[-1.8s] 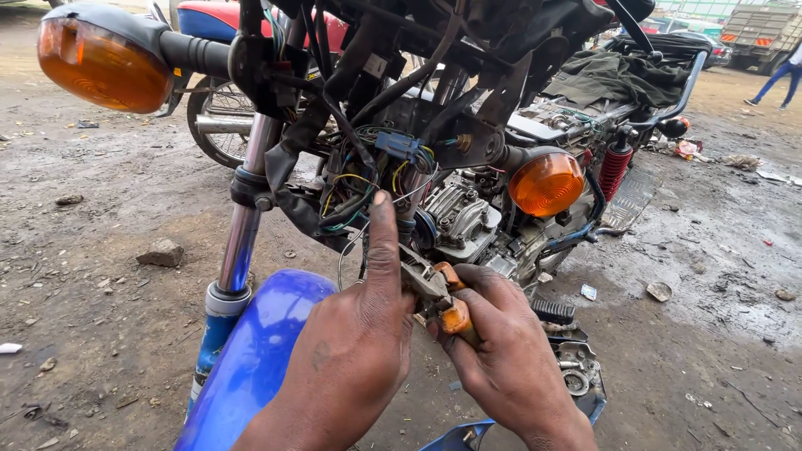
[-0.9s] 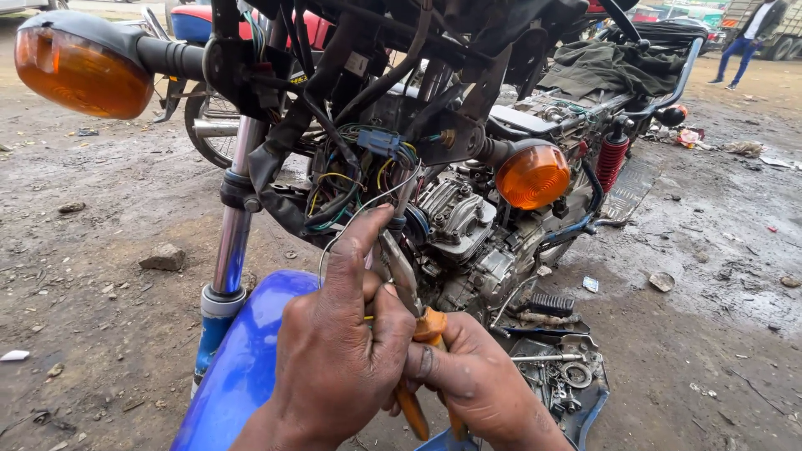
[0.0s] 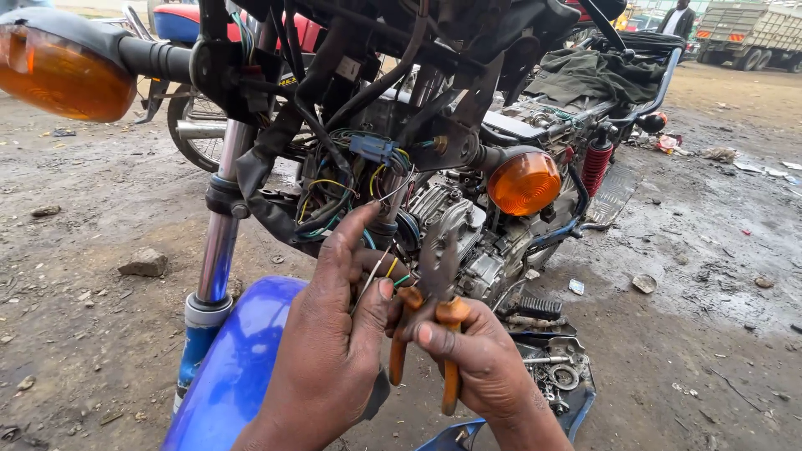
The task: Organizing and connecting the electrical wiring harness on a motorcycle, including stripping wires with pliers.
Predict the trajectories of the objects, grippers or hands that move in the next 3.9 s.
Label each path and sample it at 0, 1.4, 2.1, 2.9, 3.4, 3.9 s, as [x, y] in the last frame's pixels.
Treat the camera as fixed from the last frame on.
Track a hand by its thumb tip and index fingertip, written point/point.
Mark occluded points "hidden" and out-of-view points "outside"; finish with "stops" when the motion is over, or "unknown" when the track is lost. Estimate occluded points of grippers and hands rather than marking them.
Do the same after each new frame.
orange-handled pliers: [431, 301] [475, 265] [475, 265] [402, 318] [404, 417] hidden
grey round bulb socket with cable: [375, 391] [430, 415] [339, 403] [361, 406] [335, 419] [374, 369]
bundle of coloured harness wires: [378, 251] [362, 231] [354, 246] [364, 254] [368, 260] [374, 240]
left hand: [383, 285]/[376, 208] [403, 310]/[418, 239] [322, 252]/[312, 212] [353, 262]/[344, 228] [361, 262]/[345, 228] [365, 262]/[353, 230]
right hand: [420, 331]/[400, 321] [422, 302]/[424, 291] [428, 299]/[430, 292] [371, 341]/[371, 330] [420, 429]/[416, 420] [402, 397]/[403, 394]

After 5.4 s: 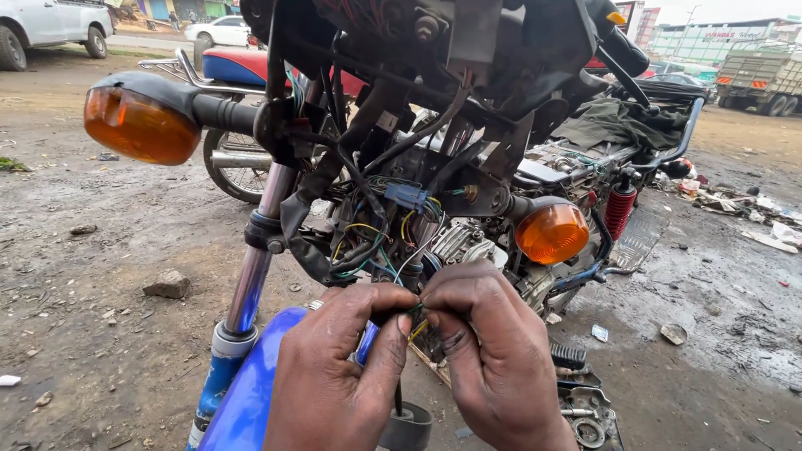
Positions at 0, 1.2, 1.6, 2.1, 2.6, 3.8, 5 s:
grey round bulb socket with cable: [405, 427] [380, 446] [379, 447] [378, 448] [389, 447] outside outside
bundle of coloured harness wires: [409, 291] [406, 303] [416, 310] [410, 300] [419, 316] [416, 320] [422, 322]
left hand: [405, 321]/[415, 301] [409, 329]/[408, 332] [406, 331]/[411, 326] [405, 322]/[405, 317] [414, 334]/[416, 332] [414, 336]/[412, 335] [420, 333]/[416, 331]
right hand: [435, 305]/[431, 309] [426, 315]/[421, 320] [433, 316]/[431, 327] [420, 326]/[419, 309] [443, 321]/[440, 339] [433, 337]/[440, 348] [443, 325]/[438, 343]

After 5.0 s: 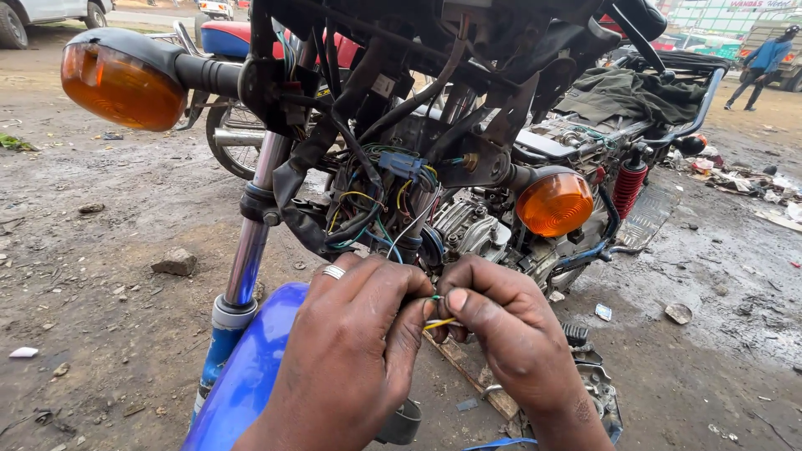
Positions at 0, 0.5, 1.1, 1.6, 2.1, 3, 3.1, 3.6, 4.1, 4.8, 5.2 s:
grey round bulb socket with cable: [400, 422] [378, 420] [383, 416] [386, 419] [391, 421] [432, 397] [428, 396] [425, 393] [416, 423] [396, 397] [393, 385]
bundle of coloured harness wires: [429, 293] [418, 285] [415, 283] [413, 283] [425, 291] [414, 272] [414, 273] [394, 252] [396, 240] [417, 226] [416, 223]
left hand: [426, 303]/[423, 302] [415, 300]/[415, 299] [409, 296]/[410, 292] [409, 294]/[406, 291] [411, 295]/[430, 275] [424, 306]/[412, 287] [422, 308]/[423, 288] [389, 274]/[390, 270] [395, 260]/[395, 254] [403, 249]/[406, 234] [400, 233]/[399, 227]
right hand: [449, 297]/[444, 314] [437, 302]/[433, 297] [430, 299]/[430, 276] [426, 287]/[421, 293] [452, 273]/[429, 291] [427, 274]/[435, 289] [424, 274]/[430, 287] [421, 236]/[422, 234] [397, 222]/[397, 196] [431, 233]/[428, 228] [426, 240]/[426, 235]

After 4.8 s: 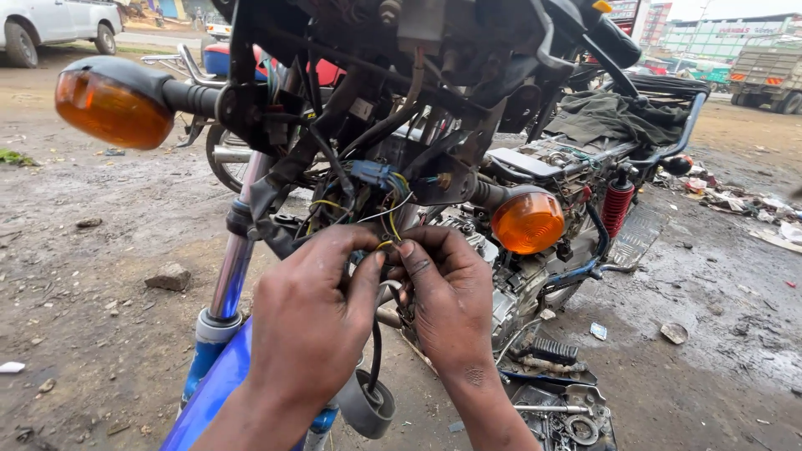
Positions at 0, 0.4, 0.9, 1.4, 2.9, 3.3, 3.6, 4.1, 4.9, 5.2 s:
grey round bulb socket with cable: [366, 403] [363, 392] [357, 392] [360, 389] stops
left hand: [374, 259]/[377, 245] [373, 244]/[372, 239] [381, 258]/[384, 250] [383, 260]/[387, 253] [382, 255]/[401, 234] [384, 259]/[403, 244] stops
right hand: [405, 244]/[403, 240] [397, 250]/[398, 246] [407, 250]/[403, 244] [408, 254]/[404, 235] [424, 262]/[400, 236] [408, 252]/[411, 255] [412, 249]/[408, 259] [407, 254]/[403, 250] [401, 255]/[408, 240] [406, 257]/[403, 267]

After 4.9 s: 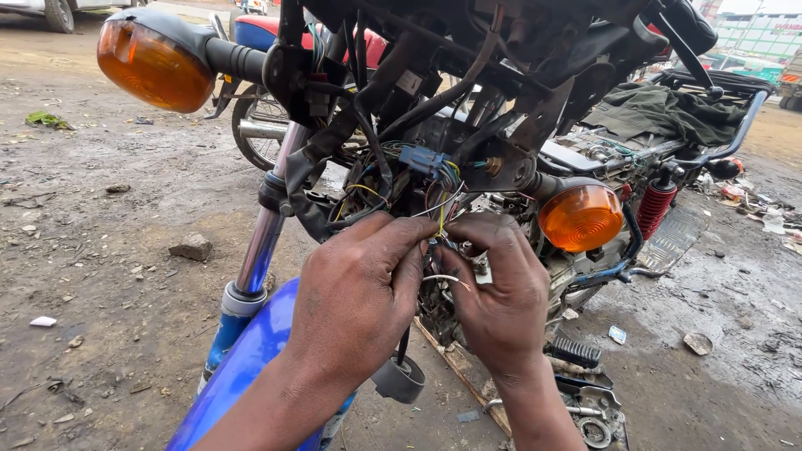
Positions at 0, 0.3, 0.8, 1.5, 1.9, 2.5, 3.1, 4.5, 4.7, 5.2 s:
grey round bulb socket with cable: [400, 378] [396, 380] [398, 383] [406, 374] [401, 372] [409, 362] [402, 367] stops
bundle of coloured harness wires: [440, 231] [440, 233] [435, 232] [410, 243] [415, 244] [414, 238] [410, 236] [425, 237] stops
left hand: [420, 245]/[440, 225] [418, 252]/[442, 231] [416, 251]/[437, 225] [327, 180]/[332, 164] [340, 185]/[347, 167] [392, 224]/[403, 186] [388, 227]/[395, 188] [417, 265]/[417, 186] [412, 255]/[421, 194] [408, 256]/[427, 201]
right hand: [443, 244]/[451, 229] [444, 247]/[440, 257] [437, 246]/[438, 235] [437, 240]/[440, 244] [434, 239]/[437, 245] [418, 236]/[424, 239] [417, 240]/[422, 234] [435, 240]/[436, 234] [434, 238]/[437, 231] [441, 247]/[445, 232]

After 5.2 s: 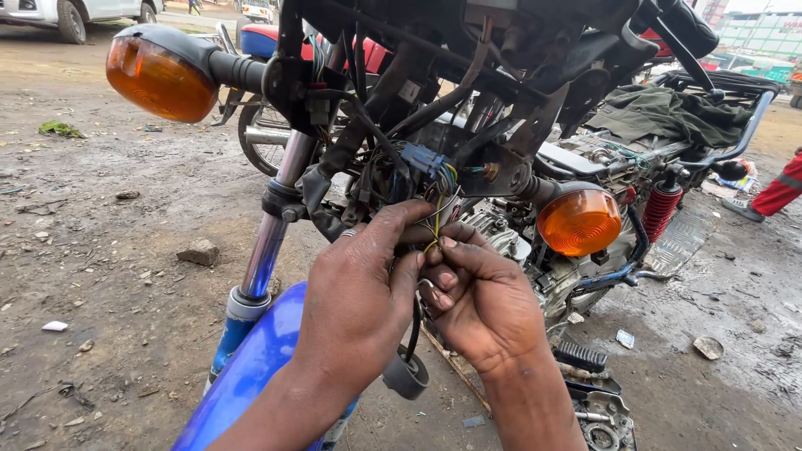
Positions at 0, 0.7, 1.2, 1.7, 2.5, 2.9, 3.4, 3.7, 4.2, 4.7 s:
grey round bulb socket with cable: [406, 375] [408, 367] [404, 371] [405, 370] [399, 378] [409, 372] [398, 381] [401, 370] [397, 379] [388, 384]
left hand: [410, 260]/[429, 206] [415, 243]/[416, 207] [418, 248]/[425, 211] [412, 252]/[421, 212] [407, 261]/[425, 211] [408, 264]/[422, 209] [415, 266]/[427, 214] [410, 262]/[417, 210] stops
right hand: [444, 250]/[448, 235] [435, 244]/[430, 233] [442, 242]/[437, 236] [433, 246]/[439, 250] [440, 255]/[439, 257] [431, 267]/[437, 243] [444, 252]/[441, 259] [432, 262]/[435, 238] [439, 248]/[427, 256] [430, 253]/[435, 242]

